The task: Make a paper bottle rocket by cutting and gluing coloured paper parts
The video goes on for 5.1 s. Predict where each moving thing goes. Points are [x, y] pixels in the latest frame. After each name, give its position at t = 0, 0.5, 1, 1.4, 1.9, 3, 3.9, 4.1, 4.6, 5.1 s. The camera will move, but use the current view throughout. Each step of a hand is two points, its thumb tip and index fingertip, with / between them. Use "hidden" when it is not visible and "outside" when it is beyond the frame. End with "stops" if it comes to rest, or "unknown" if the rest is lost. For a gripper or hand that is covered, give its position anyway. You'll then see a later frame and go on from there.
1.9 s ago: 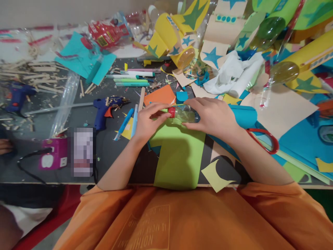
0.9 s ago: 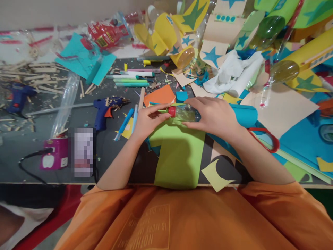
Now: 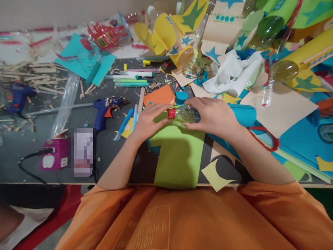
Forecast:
clear plastic bottle with red cap and blue paper wrap: [213, 115] [213, 115] [212, 115] [228, 86] [224, 91] [220, 88] stops
small light green paper strip: [171, 111] [170, 111] [171, 111] [165, 112] [173, 115] [178, 124] [178, 125] stops
black ballpoint pen: hidden hidden hidden hidden hidden hidden [213, 119] [204, 127] [202, 128] [201, 128]
left hand: [173, 121]/[175, 107] [172, 118]/[172, 106] [170, 113]/[172, 106] [164, 110]/[160, 95] [167, 115]/[174, 109] [179, 131]/[177, 115] [179, 133]/[178, 114] stops
right hand: [182, 122]/[186, 107] [181, 121]/[186, 106] [183, 123]/[184, 106] [191, 91]/[201, 74] [204, 85]/[200, 90] [205, 96]/[192, 84] [192, 109]/[190, 117] [183, 123]/[188, 125] [183, 124]/[186, 127] [182, 126]/[184, 129]

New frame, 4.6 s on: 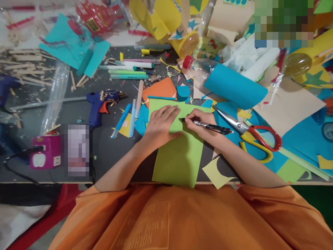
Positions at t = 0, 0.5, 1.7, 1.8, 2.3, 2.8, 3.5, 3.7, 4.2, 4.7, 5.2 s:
black ballpoint pen: [205, 125] [204, 126] [206, 123] [208, 122] [210, 122] [210, 120] [215, 117] [215, 119] [211, 122] [212, 122] [213, 120]
right hand: [185, 121]/[188, 124] [184, 123]/[186, 126] [185, 119]/[190, 123] [187, 119]/[191, 123] [191, 117]/[195, 122] [192, 116]/[197, 121] [194, 117]/[201, 121] [192, 120]/[197, 124] [189, 123]/[194, 127] [191, 122]/[197, 127] [193, 121]/[199, 126]

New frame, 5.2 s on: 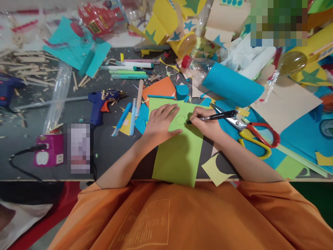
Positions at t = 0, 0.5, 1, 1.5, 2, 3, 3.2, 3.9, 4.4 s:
black ballpoint pen: [211, 117] [211, 117] [213, 115] [216, 116] [206, 122] stops
right hand: [192, 118]/[197, 124] [192, 118]/[197, 123] [193, 113]/[200, 119] [192, 111]/[197, 119] [184, 119]/[191, 123] [184, 125]/[189, 127] [184, 124]/[190, 128] [185, 128]/[191, 131] [186, 130]/[191, 132]

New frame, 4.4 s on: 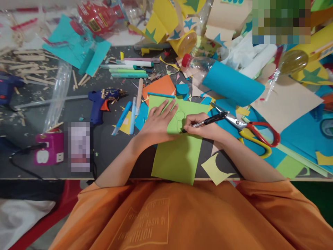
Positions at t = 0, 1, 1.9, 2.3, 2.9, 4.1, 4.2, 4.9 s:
black ballpoint pen: [205, 122] [215, 115] [213, 116] [215, 114] [218, 116] [212, 120] [211, 121] [210, 123]
left hand: [177, 135]/[177, 107] [179, 133]/[178, 106] [179, 134]/[178, 106] [179, 133]/[178, 106] [180, 127]/[175, 106] stops
right hand: [185, 129]/[191, 131] [184, 112]/[195, 120] [189, 114]/[200, 122] [189, 115]/[203, 123] [190, 113]/[199, 123] [187, 121]/[199, 127] [188, 120]/[199, 127] [187, 125]/[200, 130]

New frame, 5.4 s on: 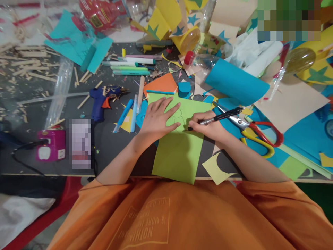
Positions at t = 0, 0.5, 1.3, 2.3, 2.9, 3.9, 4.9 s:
small light green paper strip: [177, 121] [183, 137] [186, 140] stops
black ballpoint pen: [214, 119] [226, 110] [212, 119] [209, 119] [208, 119] [209, 117] [221, 112]
left hand: [179, 123]/[179, 104] [176, 121]/[181, 114] [176, 139]/[187, 132] stops
right hand: [187, 123]/[198, 130] [202, 98]/[204, 111] [185, 118]/[196, 123] [186, 120]/[194, 125] [185, 117]/[193, 123] [185, 110]/[195, 120] [194, 104]/[200, 114]

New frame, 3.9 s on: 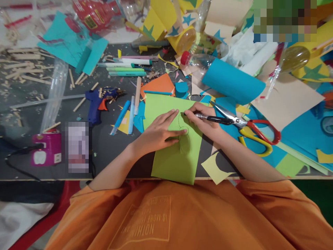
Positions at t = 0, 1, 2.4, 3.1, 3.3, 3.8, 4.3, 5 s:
black ballpoint pen: [207, 117] [218, 112] [212, 114] [214, 113] [212, 114] [212, 113] stops
right hand: [182, 111]/[193, 120] [191, 104]/[198, 115] [188, 114]/[197, 121] [187, 107]/[198, 117] [185, 108]/[196, 118] [185, 108]/[196, 118] [188, 110]/[198, 119] [191, 113]/[201, 120]

